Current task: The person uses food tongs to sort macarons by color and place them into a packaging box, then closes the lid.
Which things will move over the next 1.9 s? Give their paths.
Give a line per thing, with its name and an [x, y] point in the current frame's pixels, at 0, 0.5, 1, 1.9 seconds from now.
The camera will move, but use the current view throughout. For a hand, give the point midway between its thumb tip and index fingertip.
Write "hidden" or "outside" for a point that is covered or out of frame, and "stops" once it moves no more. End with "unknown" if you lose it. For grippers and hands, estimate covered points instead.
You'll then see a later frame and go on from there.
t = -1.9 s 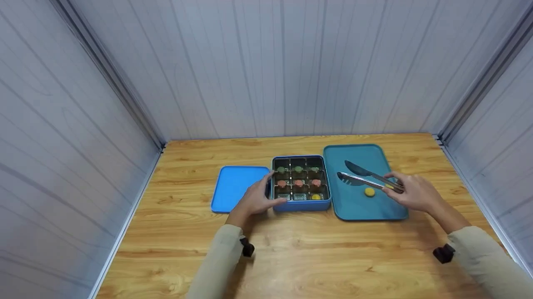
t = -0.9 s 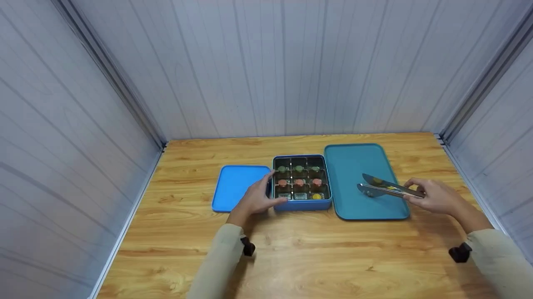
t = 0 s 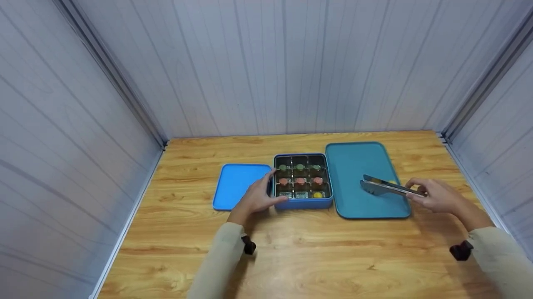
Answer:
metal food tongs: [393, 188] [391, 183] [383, 178] [350, 174]
right hand: [402, 193] [401, 188] [393, 183] [360, 177]

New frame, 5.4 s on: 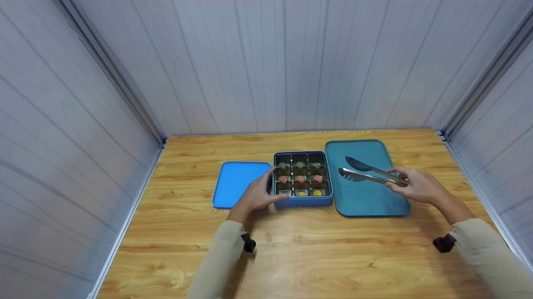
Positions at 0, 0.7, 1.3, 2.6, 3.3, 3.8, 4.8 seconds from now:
metal food tongs: [373, 174] [399, 175] [410, 184] [414, 184] [402, 176] [379, 170] [342, 165]
right hand: [382, 179] [408, 181] [419, 189] [423, 191] [410, 183] [388, 175] [351, 169]

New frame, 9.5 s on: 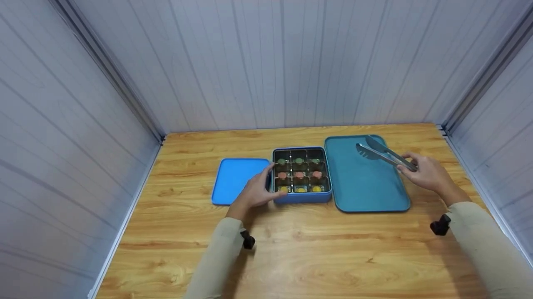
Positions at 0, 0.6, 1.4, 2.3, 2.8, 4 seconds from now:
metal food tongs: [388, 155] [414, 153] [417, 162] [415, 169] stops
left hand: [278, 175] [278, 175] [278, 175] [278, 175] [278, 174] [255, 163]
right hand: [395, 162] [420, 160] [421, 167] [416, 174] [417, 167] [351, 143]

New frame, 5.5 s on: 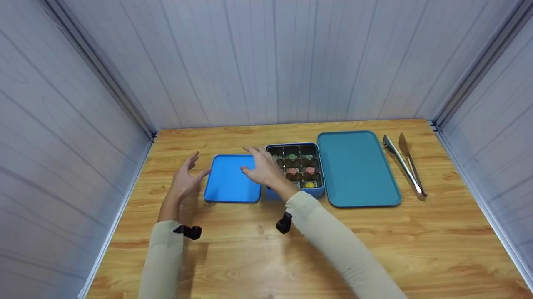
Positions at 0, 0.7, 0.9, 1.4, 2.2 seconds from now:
left hand: [201, 158] [206, 165] [209, 169] [215, 175] [214, 176]
right hand: [238, 155] [228, 170] [231, 175] [232, 179] [231, 171]

